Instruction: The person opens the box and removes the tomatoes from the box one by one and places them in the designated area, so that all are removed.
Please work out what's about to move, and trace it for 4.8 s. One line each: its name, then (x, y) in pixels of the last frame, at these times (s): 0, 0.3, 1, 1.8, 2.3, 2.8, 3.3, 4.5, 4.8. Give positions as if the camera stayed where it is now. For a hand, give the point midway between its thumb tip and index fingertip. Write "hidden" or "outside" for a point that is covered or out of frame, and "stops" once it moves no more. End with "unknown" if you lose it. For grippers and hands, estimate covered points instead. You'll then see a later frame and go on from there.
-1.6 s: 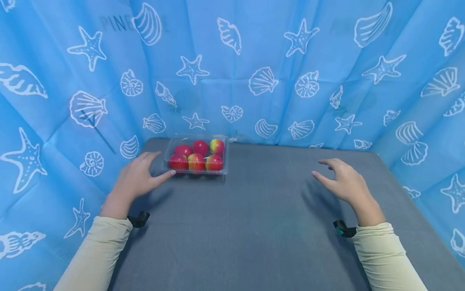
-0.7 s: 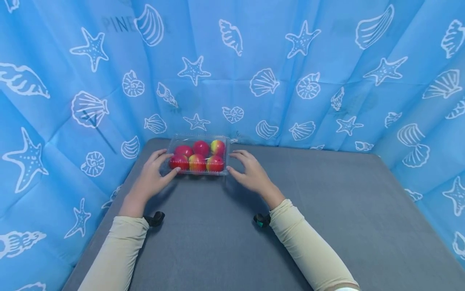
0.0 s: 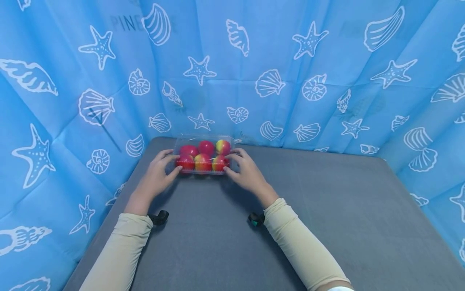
clear plastic clamshell box: (204, 155) (213, 156) (244, 164) (256, 168) stops
red and yellow tomato: (220, 164) (229, 166) (261, 174) (274, 179) (274, 179) (274, 179) (274, 179) (272, 183) (272, 184)
red and yellow tomato: (223, 147) (232, 149) (263, 157) (274, 161) stops
red and yellow tomato: (207, 148) (215, 150) (245, 157) (257, 161) stops
red and yellow tomato: (203, 163) (212, 165) (243, 173) (254, 177) (255, 177) (255, 177) (255, 177) (253, 181) (253, 181)
left hand: (185, 163) (194, 165) (226, 173) (237, 174) (222, 159) (226, 163) (227, 165) stops
right hand: (229, 164) (239, 166) (273, 177) (287, 179) (298, 166) (294, 166) (294, 168) (292, 176) (291, 176)

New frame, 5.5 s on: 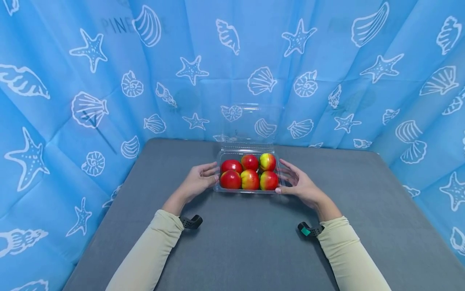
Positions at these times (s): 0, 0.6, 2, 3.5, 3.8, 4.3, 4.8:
clear plastic clamshell box: (249, 171) (249, 175) hidden (250, 186) stops
red and yellow tomato: (269, 181) (270, 186) (269, 192) (270, 196) (272, 193) (289, 181) (317, 179)
red and yellow tomato: (267, 162) (268, 166) (267, 178) stops
red and yellow tomato: (250, 162) (250, 167) (248, 177) stops
red and yellow tomato: (250, 180) (250, 186) (249, 197) stops
right hand: (283, 174) (282, 178) (276, 188) (271, 196) (276, 191) (301, 178) (330, 177)

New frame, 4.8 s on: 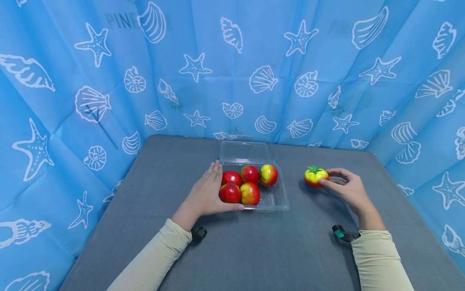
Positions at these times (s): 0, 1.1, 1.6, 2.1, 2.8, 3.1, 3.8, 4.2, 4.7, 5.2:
red and yellow tomato: (316, 177) (333, 189) (332, 184) stops
red and yellow tomato: (268, 175) (268, 175) (268, 175) (268, 175) (268, 174) (269, 174) (269, 174) (272, 172) (285, 169) (295, 171)
right hand: (328, 176) (342, 179) (326, 168) (283, 172) (272, 174) (272, 175) (273, 173) (279, 170) (294, 165) (304, 170)

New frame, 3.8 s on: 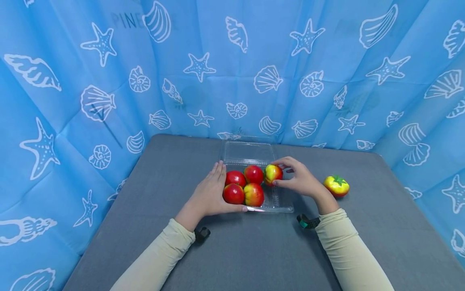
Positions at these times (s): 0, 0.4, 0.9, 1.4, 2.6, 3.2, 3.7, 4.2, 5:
red and yellow tomato: (273, 175) (276, 173) (290, 170) (300, 173) (298, 179) stops
right hand: (277, 174) (283, 171) (299, 166) (309, 171) (309, 180) (310, 178) (304, 170) (285, 167) (261, 172)

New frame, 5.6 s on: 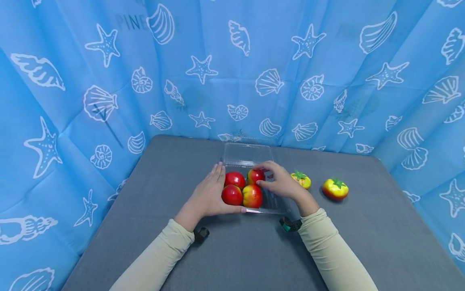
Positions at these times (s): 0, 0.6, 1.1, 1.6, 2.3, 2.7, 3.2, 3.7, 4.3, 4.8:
red and yellow tomato: (256, 176) (260, 174) (276, 166) (301, 163) (340, 167) (357, 174) (360, 184) (358, 188) stops
right hand: (259, 176) (266, 172) (284, 163) (310, 161) (353, 168) (368, 176) (370, 185) (371, 189) (369, 193) (373, 193)

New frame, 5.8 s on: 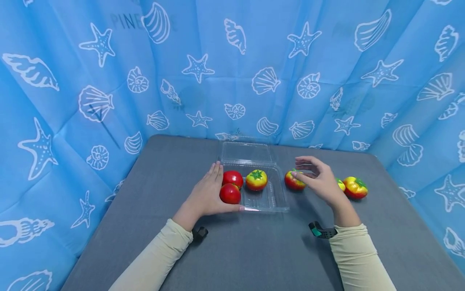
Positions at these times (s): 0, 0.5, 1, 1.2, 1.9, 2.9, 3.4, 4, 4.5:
red and yellow tomato: (256, 180) (256, 180) (256, 180) (255, 181) (256, 179) (297, 178) (306, 185) (304, 197) (303, 199)
right hand: (299, 166) (271, 175) (264, 176) (262, 177) (263, 177) (308, 177) (316, 185) (314, 195) (313, 197)

